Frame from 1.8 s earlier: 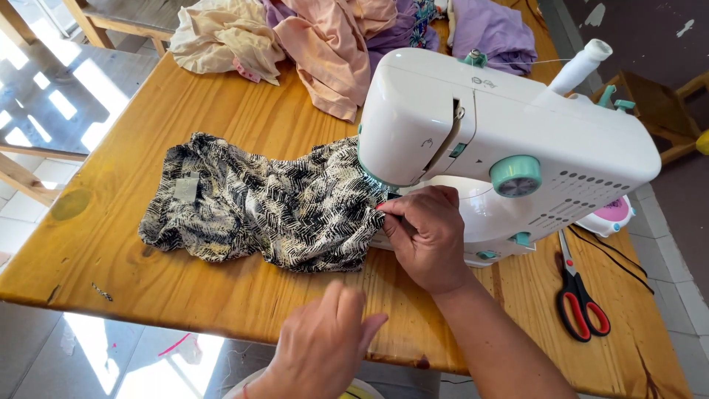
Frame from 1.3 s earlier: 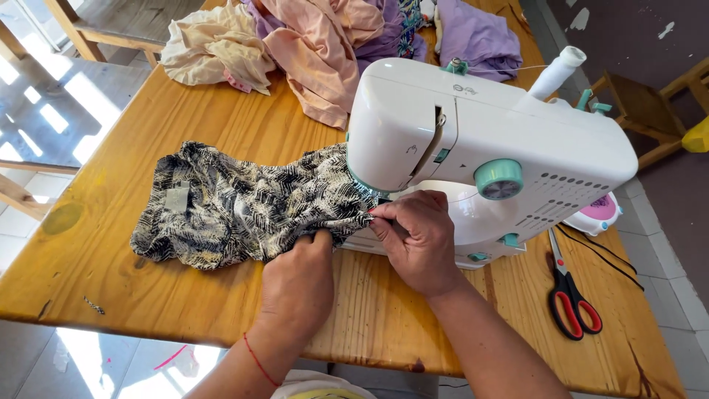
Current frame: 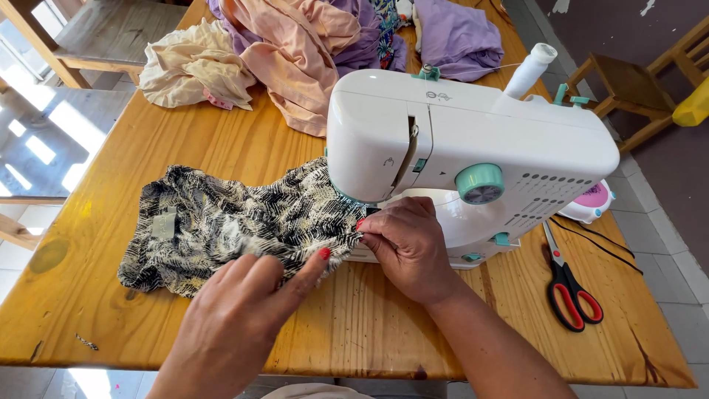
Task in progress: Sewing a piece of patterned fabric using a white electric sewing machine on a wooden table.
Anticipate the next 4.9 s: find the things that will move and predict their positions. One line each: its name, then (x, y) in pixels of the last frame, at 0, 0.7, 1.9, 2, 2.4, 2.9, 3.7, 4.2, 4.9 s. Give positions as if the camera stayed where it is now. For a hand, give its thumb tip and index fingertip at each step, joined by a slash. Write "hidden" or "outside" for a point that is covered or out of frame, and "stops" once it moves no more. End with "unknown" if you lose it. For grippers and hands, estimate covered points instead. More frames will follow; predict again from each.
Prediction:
black and cream patterned fabric: (249, 227) (251, 232) (258, 233) (236, 231) (273, 251) stops
left hand: (273, 294)/(323, 249) (308, 329)/(330, 302) (357, 324)/(361, 290) (308, 222)/(332, 220) (339, 168)/(339, 172) (345, 173)/(347, 176) (340, 169)/(344, 173) (337, 165)/(340, 170) (350, 154)/(354, 159)
right hand: (359, 232)/(359, 226) (354, 247)/(354, 229) (369, 253)/(360, 254) (364, 251)/(362, 254) (361, 249)/(355, 250) (355, 246)/(352, 248) (359, 243)/(355, 248) (362, 245)/(358, 246) (364, 238)/(357, 237)

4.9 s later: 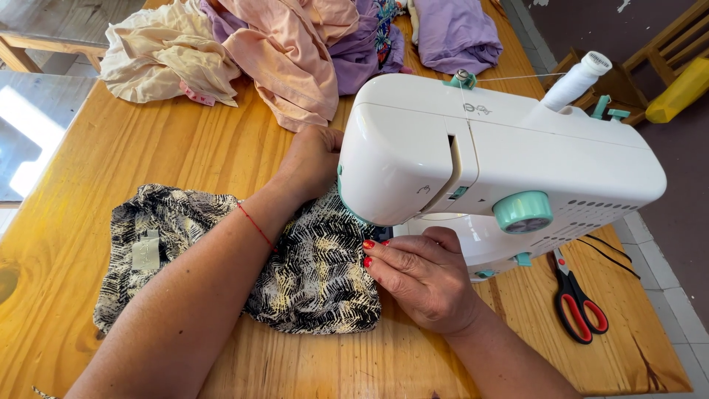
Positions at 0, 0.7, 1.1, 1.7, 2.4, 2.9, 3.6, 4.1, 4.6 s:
black and cream patterned fabric: (273, 272) (271, 273) (243, 266) (238, 237) (235, 257) (244, 271) (252, 282) (261, 287) (276, 288)
left hand: (353, 161)/(358, 167) (328, 158)/(338, 157) (390, 338)/(346, 321) (327, 280)/(309, 236) (334, 308)/(306, 280) (309, 344)/(340, 325) (343, 376)/(362, 365) (370, 371)/(388, 368) (332, 183)/(321, 195)
right hand: (381, 267)/(372, 265) (379, 261)/(370, 259) (377, 257)/(371, 253) (375, 252)/(373, 246) (375, 251)/(374, 248) (377, 255)/(374, 251) (375, 266)/(368, 257) (390, 292)/(376, 284) (381, 284)/(374, 283)

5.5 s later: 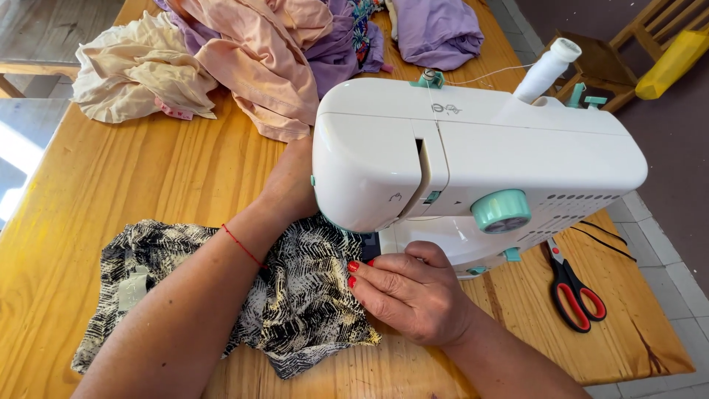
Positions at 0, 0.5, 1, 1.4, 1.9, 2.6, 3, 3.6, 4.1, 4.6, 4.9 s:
black and cream patterned fabric: (268, 290) (264, 290) (262, 290) (260, 288) (260, 287) (217, 289) (216, 289) (218, 288) (217, 294) (217, 312) (219, 312)
left hand: (334, 180)/(328, 190) (335, 174)/(331, 183) (336, 170)/(331, 178) (337, 168)/(349, 169) (336, 160)/(338, 173) (379, 308)/(331, 317) (295, 329)/(309, 318) (289, 341)/(293, 329) (329, 330)/(315, 331) (309, 375)/(332, 335) (327, 371)/(342, 356)
right hand: (359, 286)/(354, 285) (360, 281)/(352, 283) (364, 281)/(353, 281) (362, 278)/(351, 273) (362, 272)/(348, 267) (361, 261)/(349, 260) (358, 260)/(351, 259) (359, 259)/(355, 259) (357, 262)/(354, 259) (351, 281)/(341, 261) (349, 286)/(338, 270)

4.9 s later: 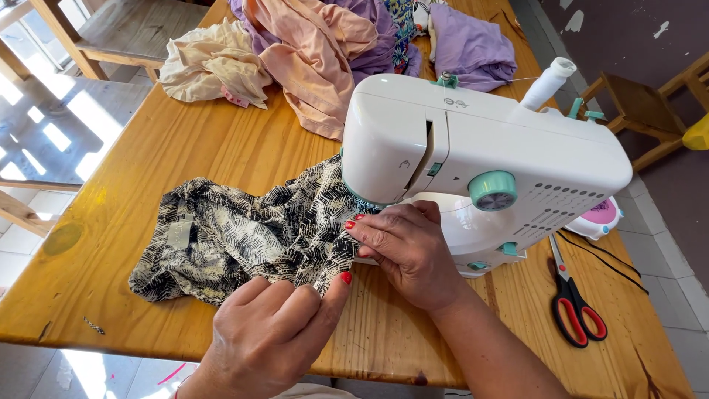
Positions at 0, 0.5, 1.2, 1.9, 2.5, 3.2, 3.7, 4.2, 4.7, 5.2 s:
black and cream patterned fabric: (253, 235) (253, 234) (252, 235) (252, 233) (252, 233) (258, 230) (276, 259) (284, 253) stops
left hand: (329, 289)/(342, 282) (328, 294)/(341, 283) (341, 295)/(350, 287) (329, 294)/(343, 285) (342, 295)/(351, 287) (360, 301)/(366, 293) (327, 179)/(338, 176) (363, 179)/(360, 178) (363, 175)/(359, 176) (358, 170)/(352, 173)
right hand: (357, 244)/(350, 228) (370, 236)/(349, 227) (360, 239)/(352, 229) (363, 242)/(349, 232) (355, 244)/(347, 233) (376, 247)/(365, 241) (376, 246)/(367, 246) (365, 250)/(359, 251) stops

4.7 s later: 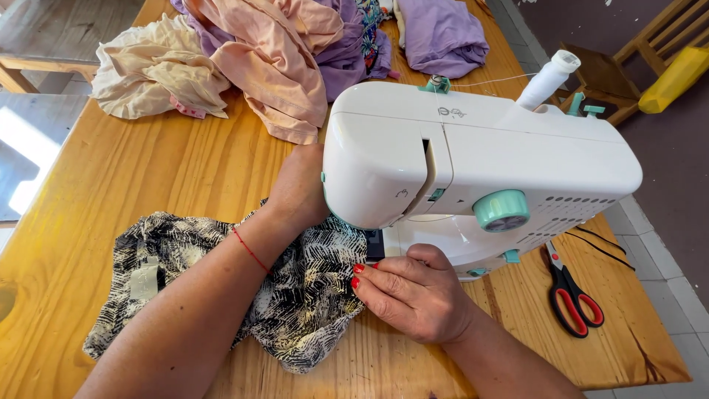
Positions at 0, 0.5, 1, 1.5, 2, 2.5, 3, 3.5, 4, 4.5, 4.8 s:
black and cream patterned fabric: (271, 288) (270, 286) (269, 283) (268, 283) (267, 282) (267, 281) (241, 279) (249, 290) (262, 303) (272, 295) (276, 290)
left hand: (345, 188)/(340, 188) (339, 182)/(333, 186) (329, 178)/(327, 186) (330, 171)/(341, 174) (336, 165)/(342, 175) (328, 165)/(314, 177) (366, 320)/(355, 308) (346, 345)/(357, 338) (393, 362)/(388, 374) (334, 189)/(335, 187) (334, 177)/(336, 176)
right hand: (363, 281)/(356, 284) (366, 281)/(359, 282) (372, 277)/(357, 273) (369, 271)/(357, 265) (368, 268)/(358, 262) (368, 260)/(359, 257) (373, 253)/(361, 257) (370, 258)/(360, 256) (389, 272)/(371, 268) (383, 276)/(375, 280) (382, 274)/(374, 276)

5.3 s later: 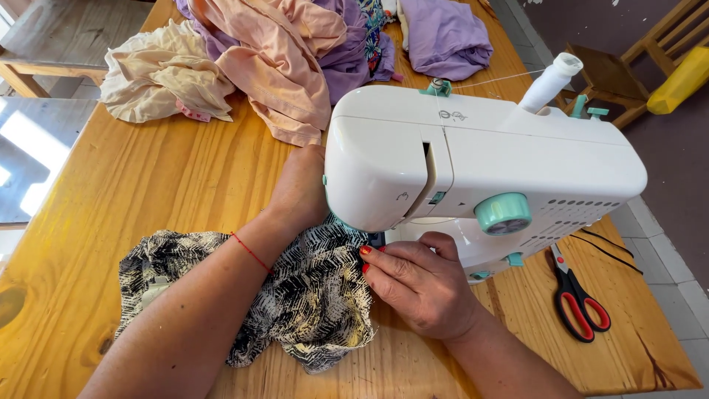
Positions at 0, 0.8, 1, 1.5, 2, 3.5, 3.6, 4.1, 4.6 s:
black and cream patterned fabric: (275, 288) (273, 287) (272, 287) (271, 285) (274, 282) (269, 292) (308, 306) (243, 297) (239, 313)
left hand: (332, 180)/(329, 185) (327, 181)/(328, 187) (327, 181)/(338, 186) (328, 173)/(339, 179) (331, 171)/(334, 178) (310, 167)/(312, 174) (305, 209)/(300, 231) (310, 347)/(318, 354) (333, 364)/(346, 332)
right hand: (376, 272)/(370, 273) (375, 267)/(366, 267) (374, 267)/(366, 267) (373, 266)/(370, 264) (376, 264)/(374, 263) (372, 260)/(368, 262) (372, 265)/(368, 262) (367, 271)/(364, 257) (372, 265)/(358, 255)

